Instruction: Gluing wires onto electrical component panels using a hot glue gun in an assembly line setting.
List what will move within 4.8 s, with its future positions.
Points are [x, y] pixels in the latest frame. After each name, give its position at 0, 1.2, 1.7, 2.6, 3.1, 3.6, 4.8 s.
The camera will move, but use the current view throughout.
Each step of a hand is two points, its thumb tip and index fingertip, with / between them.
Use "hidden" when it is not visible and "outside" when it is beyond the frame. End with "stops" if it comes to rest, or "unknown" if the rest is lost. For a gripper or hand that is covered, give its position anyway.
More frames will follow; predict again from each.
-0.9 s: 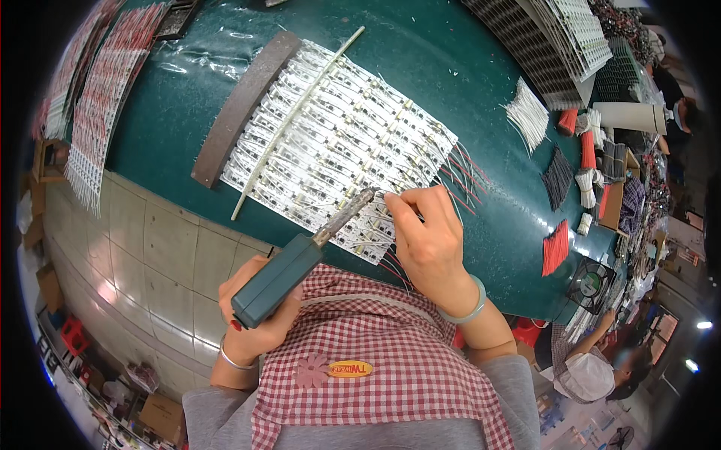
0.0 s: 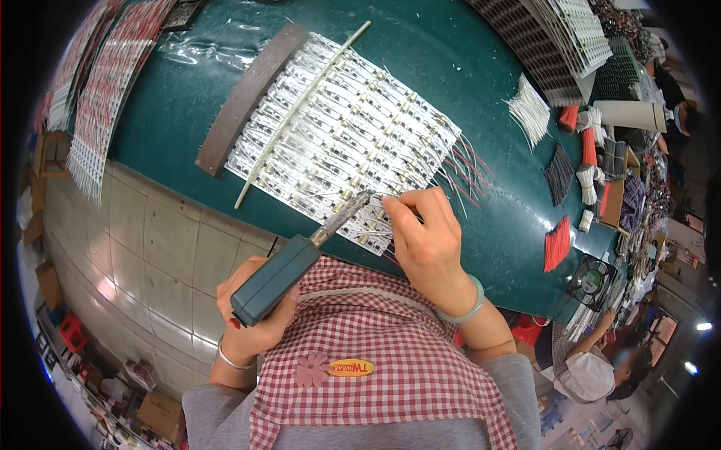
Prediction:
dark green glue gun: [286, 270] [279, 282] [283, 281] [251, 251] [257, 263] [257, 272] [283, 293]
thin black wire: hidden hidden hidden hidden [554, 175] [460, 188] [365, 220]
left hand: [293, 287]/[285, 270] [286, 299]/[279, 282] [288, 299]/[281, 284] [273, 280]/[255, 246] [284, 290]/[267, 263] [281, 298]/[266, 274] [288, 310]/[282, 294]
right hand: [400, 218]/[390, 201] [389, 226]/[383, 211] [389, 226]/[383, 211] [554, 182]/[556, 179] [560, 181]/[561, 179] [481, 203]/[479, 192] [389, 237]/[376, 222]

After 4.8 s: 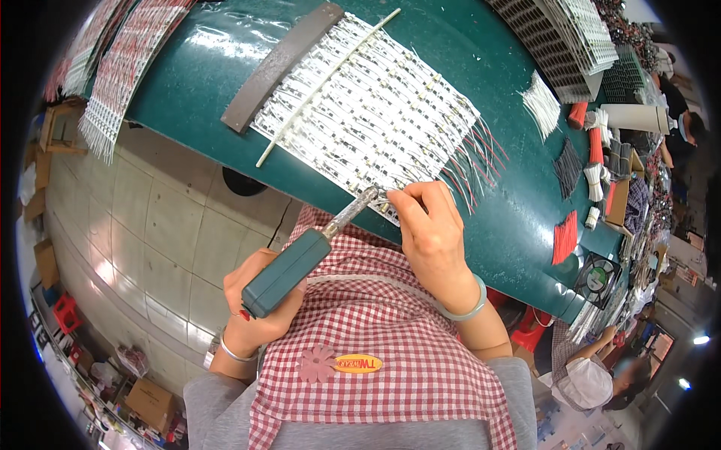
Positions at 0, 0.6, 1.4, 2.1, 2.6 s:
dark green glue gun: [295, 262] [281, 268] [287, 272] [213, 226] [213, 199]
thin black wire: [385, 192] [380, 201] [376, 204] [392, 210] hidden
left hand: [299, 282]/[294, 263] [289, 286]/[283, 266] [291, 289]/[285, 273] [244, 262]/[221, 219] [237, 232]/[222, 195]
right hand: [407, 212]/[396, 193] [400, 220]/[391, 202] [400, 220]/[387, 203] [413, 224]/[406, 212] [564, 180]/[566, 173]

